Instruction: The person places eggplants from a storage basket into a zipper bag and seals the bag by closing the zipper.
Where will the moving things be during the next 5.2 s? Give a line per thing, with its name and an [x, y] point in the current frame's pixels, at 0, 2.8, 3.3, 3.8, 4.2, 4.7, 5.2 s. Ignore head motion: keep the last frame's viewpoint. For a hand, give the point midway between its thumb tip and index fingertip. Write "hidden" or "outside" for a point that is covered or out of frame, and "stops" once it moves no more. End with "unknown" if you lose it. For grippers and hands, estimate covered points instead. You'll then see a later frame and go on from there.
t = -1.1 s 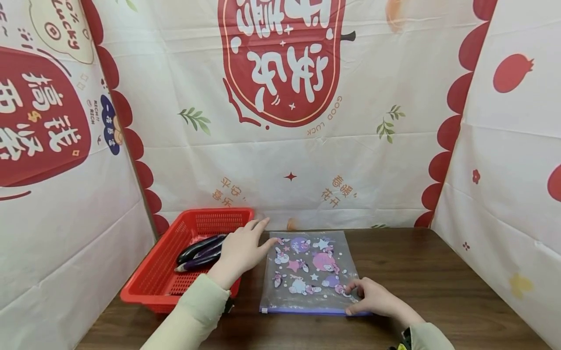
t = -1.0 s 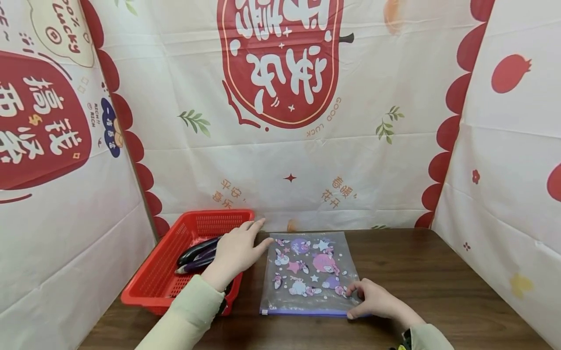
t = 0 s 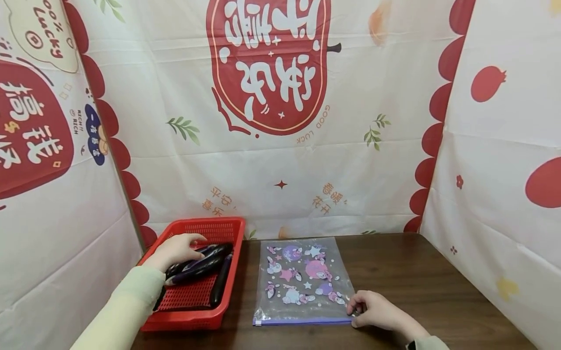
left hand: [215, 250] [197, 280] [196, 282] unknown

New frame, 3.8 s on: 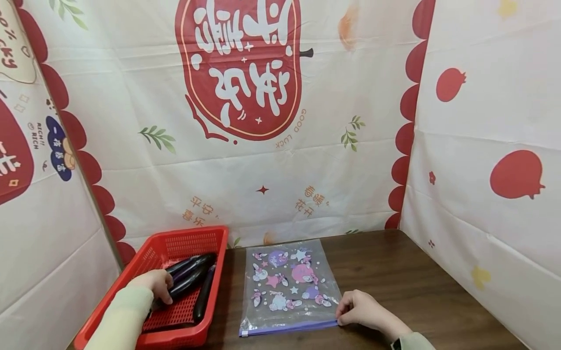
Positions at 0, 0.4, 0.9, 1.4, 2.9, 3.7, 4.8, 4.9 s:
dark purple eggplant: [180, 284] [181, 283] [181, 282] [181, 283] [176, 278] [176, 276] [172, 273] [172, 274]

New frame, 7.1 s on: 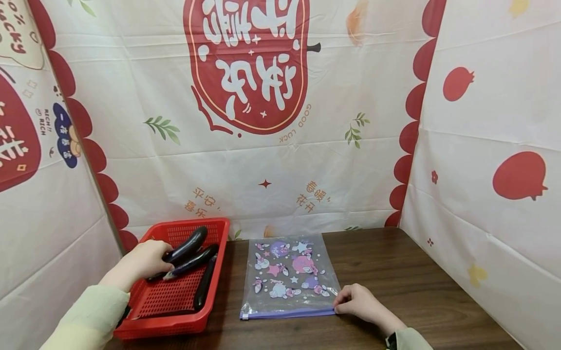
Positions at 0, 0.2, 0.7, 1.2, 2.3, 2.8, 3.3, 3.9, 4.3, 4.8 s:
dark purple eggplant: [179, 254] [181, 254] [182, 255] [184, 257] [210, 262] [219, 265] [226, 268] [235, 271] [238, 273] [243, 276]
left hand: [184, 263] [185, 263] [186, 264] [191, 261] [213, 266] [223, 270] [229, 273] [236, 276] [239, 278] [244, 281]

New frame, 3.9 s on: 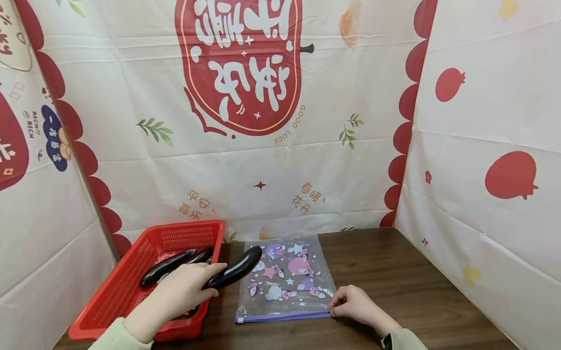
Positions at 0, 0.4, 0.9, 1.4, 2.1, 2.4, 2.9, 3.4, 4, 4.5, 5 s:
dark purple eggplant: [230, 274] [232, 276] [238, 279] [244, 283] [257, 297] [260, 301] [266, 308] [279, 313] [289, 318] [288, 316] [286, 311]
left hand: [231, 279] [233, 281] [238, 283] [243, 288] [258, 300] [261, 306] [268, 312] [282, 318] [290, 323] [291, 323] [291, 317]
right hand: [339, 312] [339, 311] [339, 312] [339, 312] [339, 312] [339, 312] [339, 311] [338, 310] [338, 305] [337, 300] [336, 299]

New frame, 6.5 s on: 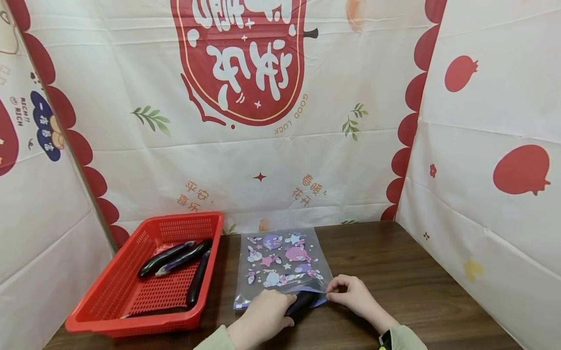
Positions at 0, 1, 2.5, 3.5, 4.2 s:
dark purple eggplant: [295, 306] [303, 302] [307, 296] [306, 286] [307, 276]
left hand: [302, 316] [310, 313] [315, 313] [313, 312] [319, 309]

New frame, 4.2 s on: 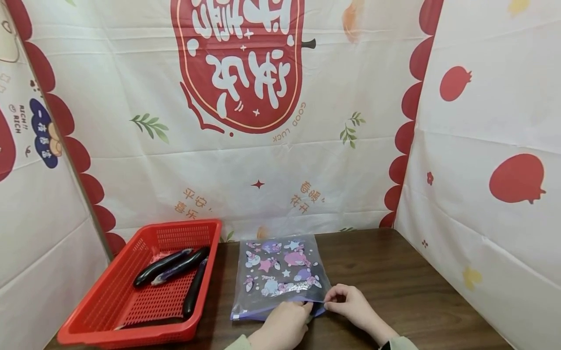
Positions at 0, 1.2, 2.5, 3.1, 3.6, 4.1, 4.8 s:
dark purple eggplant: [305, 284] [305, 281] [302, 268] [298, 263] stops
left hand: [318, 318] [324, 318] [329, 308] [329, 310] [328, 308] [328, 316] [314, 335]

